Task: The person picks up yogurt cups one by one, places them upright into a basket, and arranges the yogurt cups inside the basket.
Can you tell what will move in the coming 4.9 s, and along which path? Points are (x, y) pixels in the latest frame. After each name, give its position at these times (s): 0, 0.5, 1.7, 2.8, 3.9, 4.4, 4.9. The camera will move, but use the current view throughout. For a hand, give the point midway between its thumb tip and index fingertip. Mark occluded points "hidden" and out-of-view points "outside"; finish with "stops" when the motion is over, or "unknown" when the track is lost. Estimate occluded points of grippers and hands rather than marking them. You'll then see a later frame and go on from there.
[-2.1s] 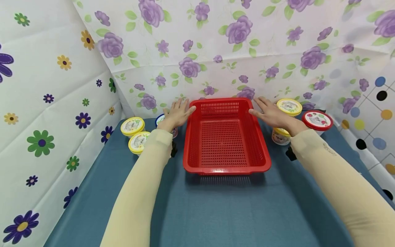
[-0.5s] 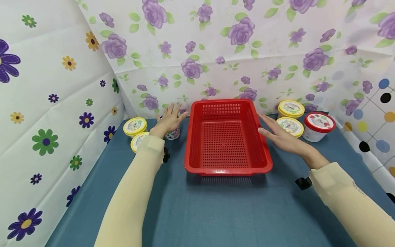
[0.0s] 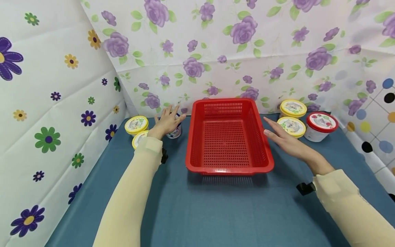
right hand: (260, 126) (262, 129) (261, 135) (261, 141) stops

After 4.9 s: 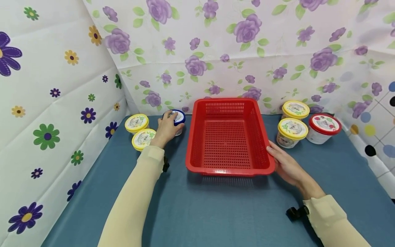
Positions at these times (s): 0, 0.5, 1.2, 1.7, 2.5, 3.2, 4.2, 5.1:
yogurt cup with blue lid: (175, 123) (175, 123) (177, 122) (176, 122) (176, 107) (185, 95) (194, 95) (207, 94)
left hand: (179, 118) (179, 118) (181, 118) (181, 118) (179, 102) (188, 91) (196, 90) (210, 89)

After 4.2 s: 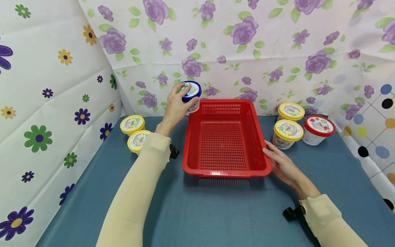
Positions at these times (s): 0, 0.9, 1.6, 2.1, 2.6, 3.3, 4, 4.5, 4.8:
yogurt cup with blue lid: (191, 96) (204, 95) (214, 99) (220, 99) (226, 103) (232, 107) (236, 116) (235, 120) (235, 120)
left hand: (193, 92) (207, 90) (216, 94) (222, 95) (227, 99) (234, 103) (238, 111) (237, 115) (236, 116)

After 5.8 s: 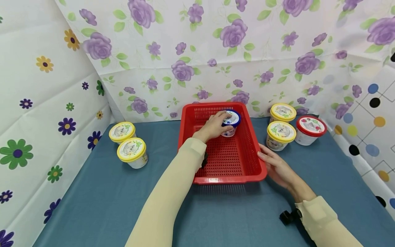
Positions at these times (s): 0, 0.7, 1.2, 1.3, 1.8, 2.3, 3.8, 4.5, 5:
left hand: (229, 122) (230, 117) (228, 107) (227, 105) (217, 102) (208, 101) (160, 113) (139, 123) (132, 132)

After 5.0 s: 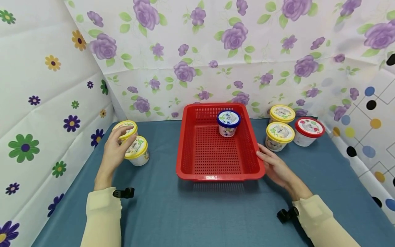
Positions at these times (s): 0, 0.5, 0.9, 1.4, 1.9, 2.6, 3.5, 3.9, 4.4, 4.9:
yogurt cup with yellow lid: (136, 151) (136, 151) (136, 151) (136, 151) (136, 151) (135, 150) (135, 148) (136, 145) (139, 142) (144, 135)
left hand: (135, 130) (129, 137) (131, 142) (133, 146) (136, 148) (135, 147) (132, 144) (133, 141) (135, 138) (141, 131)

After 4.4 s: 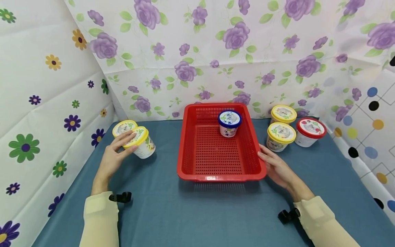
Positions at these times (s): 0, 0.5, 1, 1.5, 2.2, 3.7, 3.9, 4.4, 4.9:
yogurt cup with yellow lid: (139, 142) (145, 135) (153, 125) (161, 118) (175, 114) (202, 103) (205, 105) (206, 114) (205, 117)
left hand: (136, 138) (141, 131) (150, 123) (156, 116) (169, 110) (201, 99) (203, 101) (206, 109) (206, 111)

